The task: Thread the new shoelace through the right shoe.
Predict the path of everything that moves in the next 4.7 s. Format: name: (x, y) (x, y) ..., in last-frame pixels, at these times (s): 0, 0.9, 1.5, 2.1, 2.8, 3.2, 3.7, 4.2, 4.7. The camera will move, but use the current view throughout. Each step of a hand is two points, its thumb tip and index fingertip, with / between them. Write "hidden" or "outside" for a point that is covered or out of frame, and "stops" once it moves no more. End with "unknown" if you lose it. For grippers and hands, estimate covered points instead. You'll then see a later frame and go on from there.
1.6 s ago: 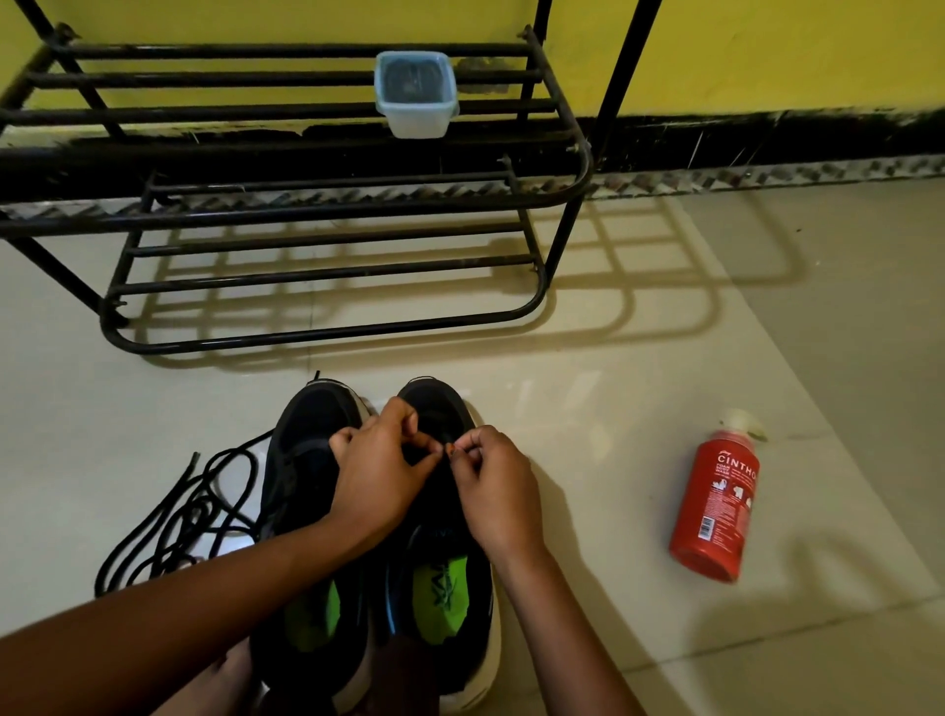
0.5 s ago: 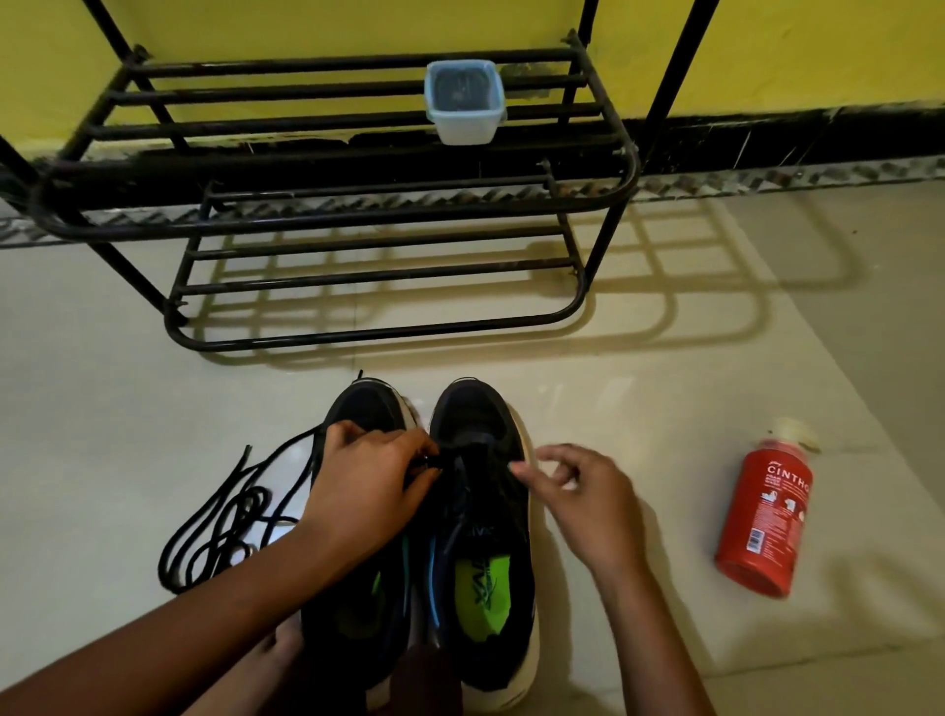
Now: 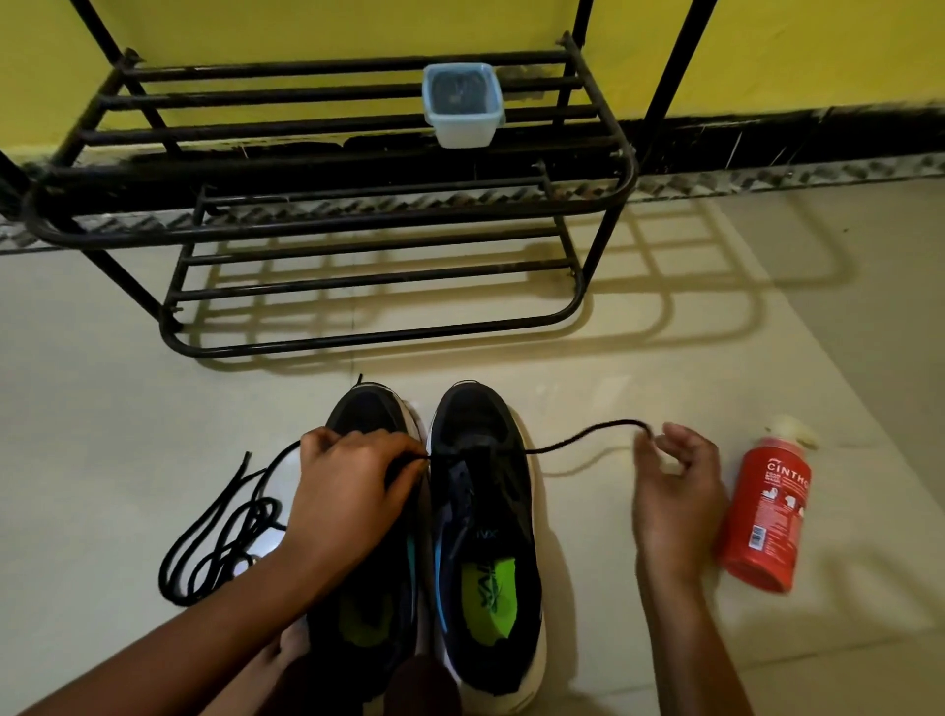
black shoelace: (509, 452) (470, 451) (484, 440) (490, 446) (500, 414) (507, 434) (501, 444) (529, 436) (547, 435)
left hand: (423, 462)/(429, 461) (414, 455)/(426, 440) (430, 421)/(440, 412) (428, 438)/(444, 428) (403, 400)/(412, 383) (417, 434)/(423, 420) (428, 460)/(456, 432) (464, 473)/(458, 459) (509, 541)/(473, 428)
right hand: (644, 432)/(656, 422) (616, 484)/(587, 475) (534, 465)/(531, 461) (544, 498)/(533, 446) (517, 448)/(524, 405) (560, 441)/(543, 428) (488, 461)/(487, 411) (475, 469)/(465, 463) (508, 458)/(503, 460)

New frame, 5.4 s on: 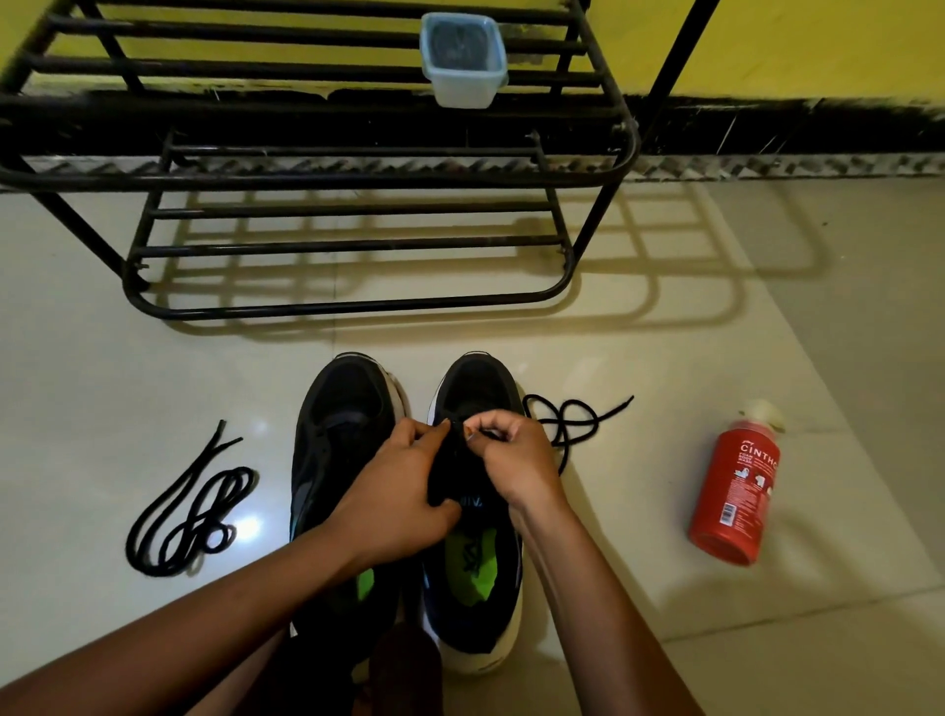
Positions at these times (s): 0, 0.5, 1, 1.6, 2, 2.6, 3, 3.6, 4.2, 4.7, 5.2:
black shoelace: (539, 415) (539, 418) (532, 421) (443, 426) (461, 426) (436, 425) (423, 405) (462, 409) (494, 86) hidden hidden
black sneaker with green insole: (472, 511) (469, 511) (466, 512) (456, 514) (446, 515) (442, 520) hidden hidden hidden hidden hidden
left hand: (463, 497)/(454, 403) (449, 415)/(465, 387) (418, 407)/(424, 409) (236, 302)/(242, 305) (421, 444)/(432, 407) (253, 283)/(271, 289) (313, 267)/(324, 258) (325, 105)/(350, 71) unknown
right hand: (460, 430)/(454, 427) (470, 428)/(477, 406) (457, 443)/(458, 402) (458, 473)/(456, 460) (472, 463)/(469, 453) (476, 461)/(468, 456) (566, 444)/(555, 450) (659, 257)/(613, 265) outside unknown

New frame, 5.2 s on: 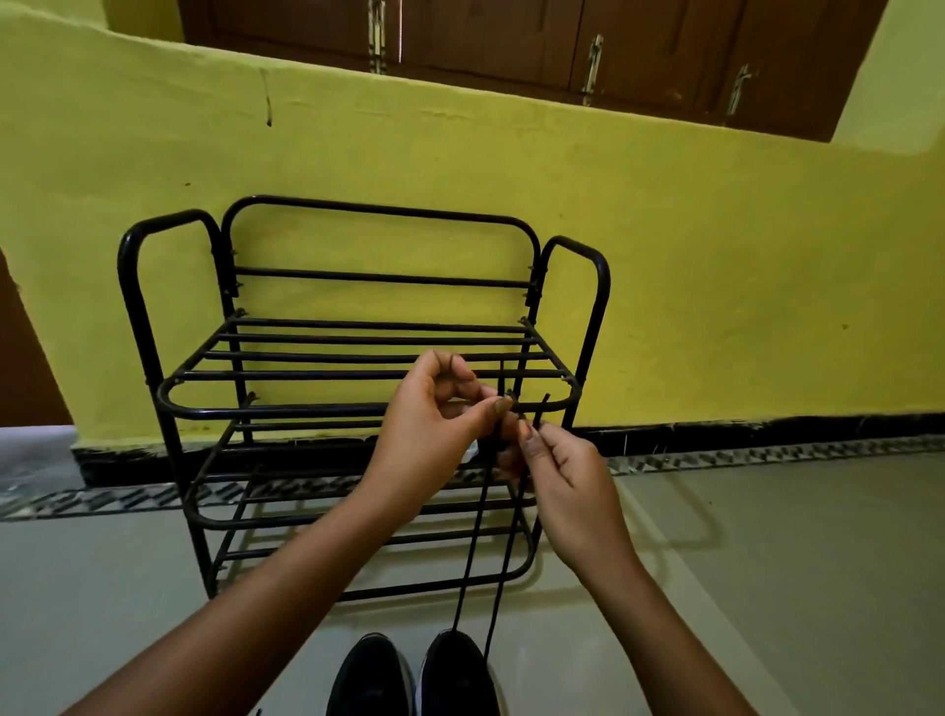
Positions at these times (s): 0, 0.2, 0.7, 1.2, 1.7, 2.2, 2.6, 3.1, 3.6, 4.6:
black shoelace: (492, 520) (478, 632) (415, 669) (421, 677) (425, 680) (464, 548) (474, 509) (473, 518) (463, 532) (449, 679)
left hand: (501, 398)/(483, 378) (463, 489)/(458, 481) (429, 560)/(433, 557) (437, 557)/(439, 552) (429, 553)/(436, 536) (468, 415)/(475, 411) (484, 370)/(495, 367) (484, 372)/(495, 365) (443, 376)/(454, 382) (414, 664)/(425, 662)
right hand: (516, 423)/(493, 446) (534, 484)/(544, 481) (469, 688)/(466, 674) (480, 697)/(477, 704) (497, 691)/(489, 695) (496, 433)/(495, 429) (489, 379)/(485, 374) (490, 384)/(484, 380) (503, 397)/(498, 399) (489, 710)/(485, 711)

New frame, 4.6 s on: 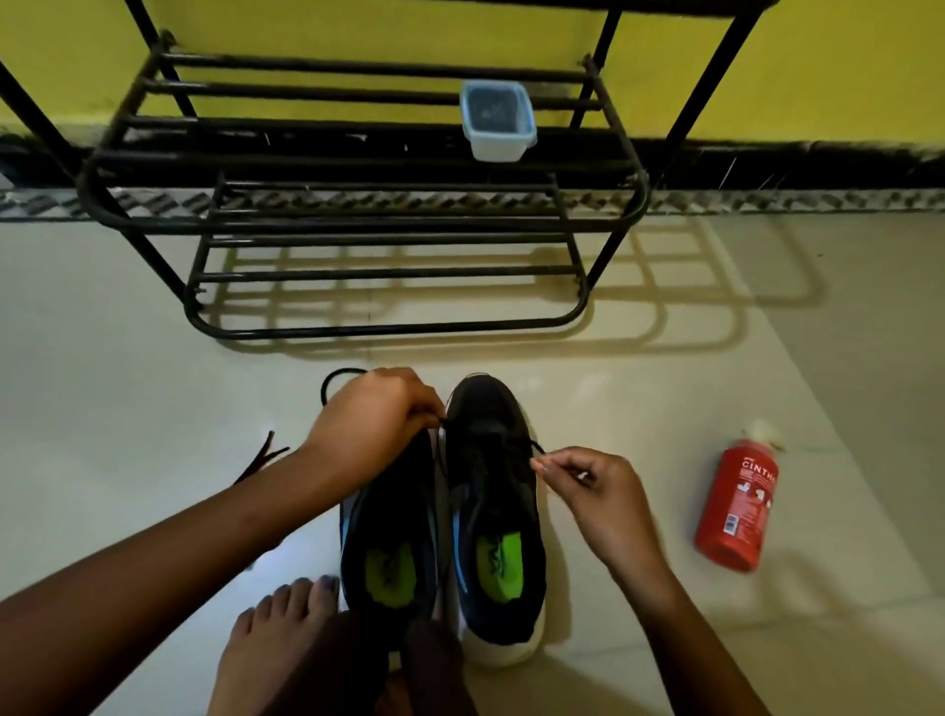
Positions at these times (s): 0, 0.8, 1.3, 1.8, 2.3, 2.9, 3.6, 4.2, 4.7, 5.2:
black shoelace: (480, 431) (465, 439) (464, 441) (473, 445) (478, 446) (434, 440) (443, 433) (443, 440) (442, 424) (460, 412)
left hand: (437, 413)/(450, 411) (507, 522)/(477, 440) (493, 506)/(483, 435) (467, 444)/(473, 441) (466, 444)/(469, 442) (309, 363)/(308, 358) (402, 405)/(410, 412) (397, 398)/(413, 410) (426, 442)/(438, 427) (448, 382)/(465, 375)
right hand: (527, 463)/(524, 466) (501, 455)/(495, 459) (489, 458)/(481, 458) (482, 458)/(469, 453) (486, 459)/(471, 438) (489, 487)/(505, 484) (489, 487)/(502, 484) (492, 476)/(500, 440) (489, 471)/(508, 425) (483, 457)/(495, 437)

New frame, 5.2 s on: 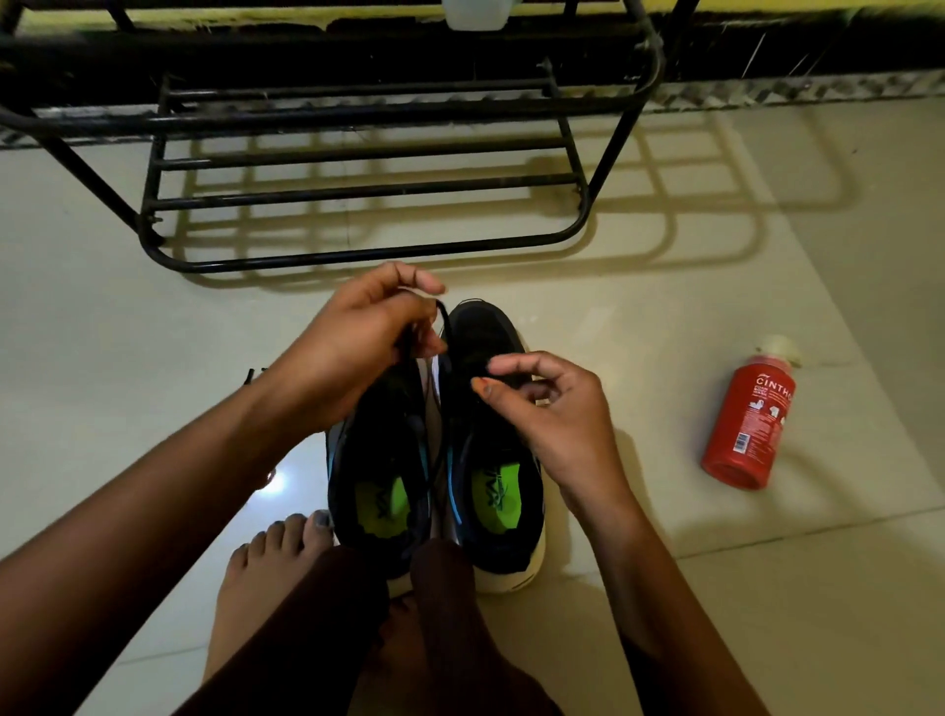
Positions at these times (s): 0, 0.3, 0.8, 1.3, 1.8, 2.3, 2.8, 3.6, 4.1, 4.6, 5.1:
black shoelace: (443, 332) (445, 331) (434, 349) (459, 372) (489, 399) (492, 384) (506, 380) (503, 382) (524, 379) (532, 398) (502, 386)
left hand: (428, 299)/(446, 288) (425, 287)/(436, 260) (347, 274)/(375, 255) (337, 317)/(364, 305) (493, 405)/(498, 391) (489, 379)/(490, 374) (490, 369)/(492, 371) (502, 364)/(499, 366) (498, 394)/(462, 318) (489, 423)/(412, 313) (489, 416)/(423, 339)
right hand: (472, 381)/(485, 359) (422, 404)/(410, 402) (503, 388)/(487, 416) (584, 394)/(573, 410) (494, 400)/(498, 402) (511, 397)/(505, 368) (514, 398)/(505, 373) (509, 411)/(504, 369) (552, 378)/(546, 377) (771, 417)/(741, 407) (558, 388)/(546, 390)

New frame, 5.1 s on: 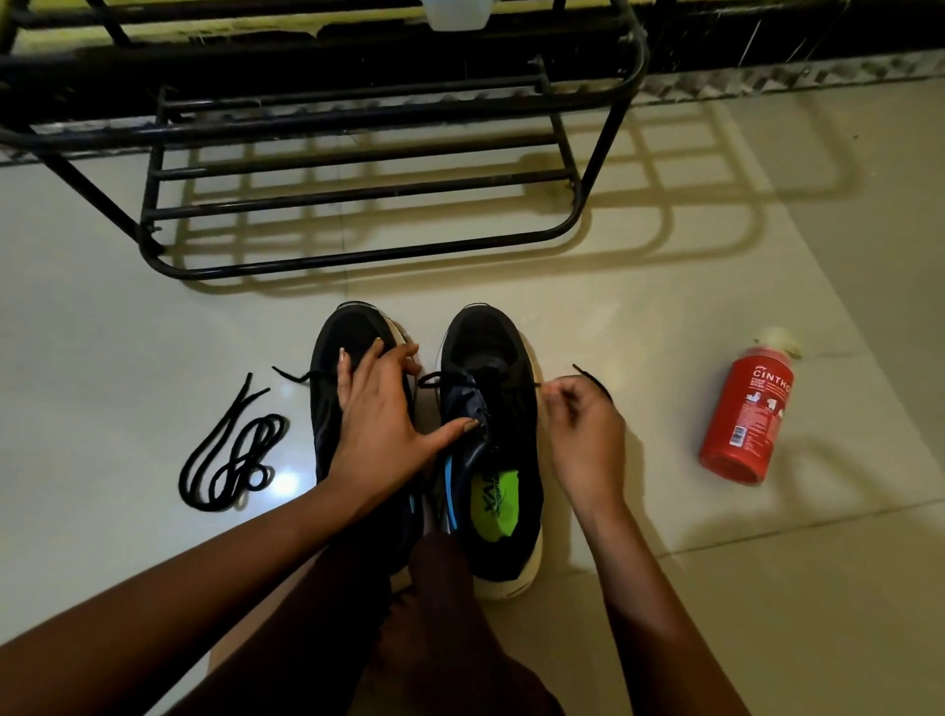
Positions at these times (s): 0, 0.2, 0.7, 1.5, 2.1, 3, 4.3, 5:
black shoelace: (495, 384) (535, 389) (513, 394) (518, 397) (515, 394) (480, 384) (491, 400) (479, 401)
left hand: (481, 413)/(415, 339) (480, 415)/(422, 347) (444, 387)/(439, 390) (445, 389)/(444, 381) (472, 402)/(481, 421) (481, 378)/(491, 370) (486, 425)/(489, 373) (466, 402)/(474, 384)
right hand: (551, 385)/(539, 387) (645, 400)/(637, 390) (538, 391)/(528, 397) (552, 405)/(551, 400) (560, 368)/(565, 362) (469, 387)/(472, 358) (504, 399)/(497, 403) (489, 407)/(477, 397)

